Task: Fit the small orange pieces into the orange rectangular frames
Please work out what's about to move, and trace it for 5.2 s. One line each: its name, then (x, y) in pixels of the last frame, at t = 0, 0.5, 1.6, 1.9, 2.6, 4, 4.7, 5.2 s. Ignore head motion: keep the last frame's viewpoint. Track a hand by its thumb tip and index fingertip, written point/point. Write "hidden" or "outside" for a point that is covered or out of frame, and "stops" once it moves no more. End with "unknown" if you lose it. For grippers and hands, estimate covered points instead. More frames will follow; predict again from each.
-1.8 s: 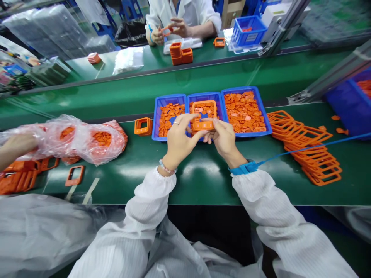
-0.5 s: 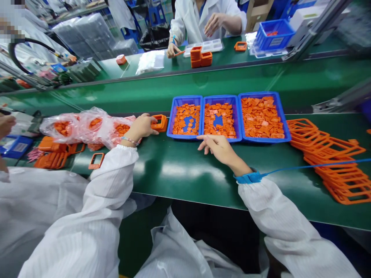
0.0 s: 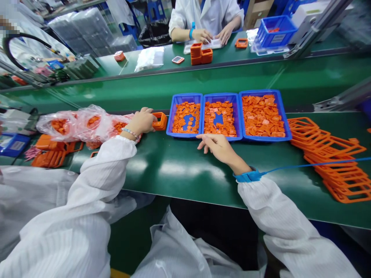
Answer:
orange rectangular frame: hidden hidden (303, 121) (294, 86) (197, 115) (198, 115) (243, 97) (237, 102)
left hand: (154, 130)/(157, 123) (158, 132)/(159, 125) (212, 118)/(208, 98) (205, 120)/(208, 115) (200, 117)/(198, 121) (196, 115)/(204, 119) (215, 122)/(216, 124) (216, 127)/(216, 127)
right hand: (201, 137)/(195, 142) (199, 138)/(195, 142) (314, 116)/(312, 114) (307, 70)/(303, 67) (248, 113)/(243, 111) (201, 122)/(203, 122) (240, 105)/(242, 106) (236, 107)/(237, 109)

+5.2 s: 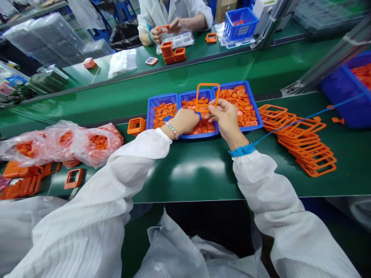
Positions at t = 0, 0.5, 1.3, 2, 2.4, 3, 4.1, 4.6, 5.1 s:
orange rectangular frame: (208, 99) (211, 99) (200, 106) (204, 102) (205, 101) (201, 107) (183, 126) (186, 125) (196, 119)
left hand: (195, 126)/(195, 125) (190, 126)/(196, 123) (196, 117)/(194, 118) (198, 111)/(199, 117) (200, 111)/(199, 111) (198, 113)/(197, 116) (159, 132)/(158, 123) (172, 126)/(171, 125) (175, 118)/(174, 117)
right hand: (206, 105)/(210, 106) (208, 104)/(212, 105) (200, 112)/(204, 111) (198, 115)/(199, 109) (200, 113)/(202, 110) (195, 115)/(201, 116) (181, 134)/(187, 131) (183, 134)/(189, 131) (191, 126)/(198, 127)

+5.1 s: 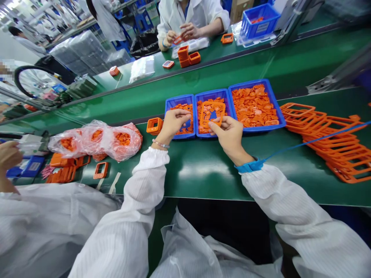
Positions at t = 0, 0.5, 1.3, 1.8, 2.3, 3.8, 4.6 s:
orange rectangular frame: (213, 117) (216, 113) (210, 117) (204, 121) (195, 130) (155, 124) (151, 123)
small orange piece: (190, 114) (205, 121) (202, 124) hidden hidden hidden hidden
left hand: (191, 117)/(190, 115) (205, 119)/(200, 123) (202, 118)/(199, 125) (208, 135)/(203, 125) (195, 144)/(193, 136) (152, 134)/(153, 128) (179, 128)/(179, 120)
right hand: (208, 123)/(214, 124) (207, 124)/(213, 125) (203, 127)/(209, 128) (203, 126)/(204, 122) (199, 131)/(194, 129) (197, 141)/(195, 136) (225, 129)/(225, 123)

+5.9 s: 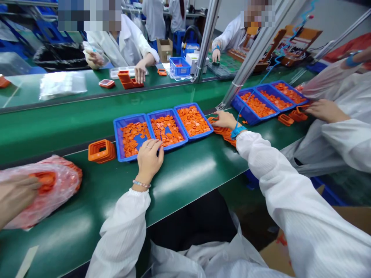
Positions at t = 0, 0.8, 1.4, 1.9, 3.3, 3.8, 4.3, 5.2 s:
orange rectangular frame: (214, 121) (160, 140) (152, 139) (149, 137) (158, 139) (177, 120) (182, 118) (181, 118)
left hand: (162, 147)/(164, 143) (161, 145)/(158, 140) (156, 143)/(152, 142) (150, 141)/(153, 141) (156, 146)/(160, 143) (166, 131)/(168, 130) (167, 141)/(168, 140) (169, 139)/(170, 139)
right hand: (211, 125)/(213, 114) (177, 119)/(175, 114) (192, 117)/(189, 116) (159, 144)/(156, 148) (158, 144)/(156, 145) (176, 122)/(176, 126) (181, 119)/(181, 125) (180, 120)/(181, 125)

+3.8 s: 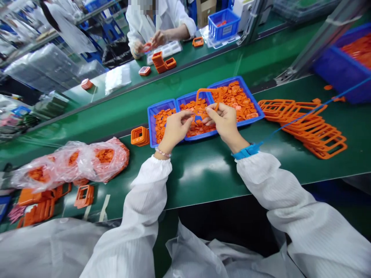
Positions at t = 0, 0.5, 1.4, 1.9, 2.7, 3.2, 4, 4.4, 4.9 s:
orange rectangular frame: (207, 103) (214, 99) (213, 100) (211, 101) (213, 102) (214, 101) (206, 106) (206, 108) (206, 112)
left hand: (193, 118)/(196, 115) (196, 128)/(197, 127) (198, 126)/(199, 125) (196, 127)/(200, 126) (209, 108)/(207, 113) (209, 109)/(208, 117) (205, 112)/(199, 108) (196, 113)/(196, 113) (174, 121)/(173, 117)
right hand: (205, 107)/(206, 110) (212, 102)/(213, 109) (211, 102)/(213, 110) (211, 103)/(212, 110) (212, 102)/(206, 107) (224, 97)/(206, 105) (217, 99)/(201, 113) (210, 103)/(200, 114) (209, 104)/(205, 116)

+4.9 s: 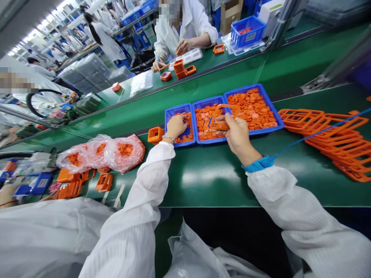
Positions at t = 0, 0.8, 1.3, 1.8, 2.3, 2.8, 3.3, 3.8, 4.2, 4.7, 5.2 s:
orange rectangular frame: (220, 117) (221, 119) (222, 117) (222, 116) (221, 121) (219, 123) (215, 117) (215, 120) (216, 123) (210, 123) (199, 125)
left hand: (188, 124)/(187, 120) (188, 125)/(190, 125) (187, 119)/(187, 120) (210, 126)/(207, 126) (215, 126)/(210, 124) (217, 124)/(207, 126) (212, 123)/(206, 128) (210, 124)/(209, 132) (212, 129)/(213, 135) (208, 130)/(207, 133) (203, 133)/(198, 130)
right hand: (224, 111)/(219, 122) (222, 111)/(216, 122) (222, 110)/(217, 121) (220, 112)/(217, 122) (218, 116)/(214, 126) (216, 119)/(215, 124) (208, 132)/(210, 124) (205, 132)/(208, 123) (203, 133)/(207, 129) (200, 134)/(207, 125) (205, 127)/(199, 127)

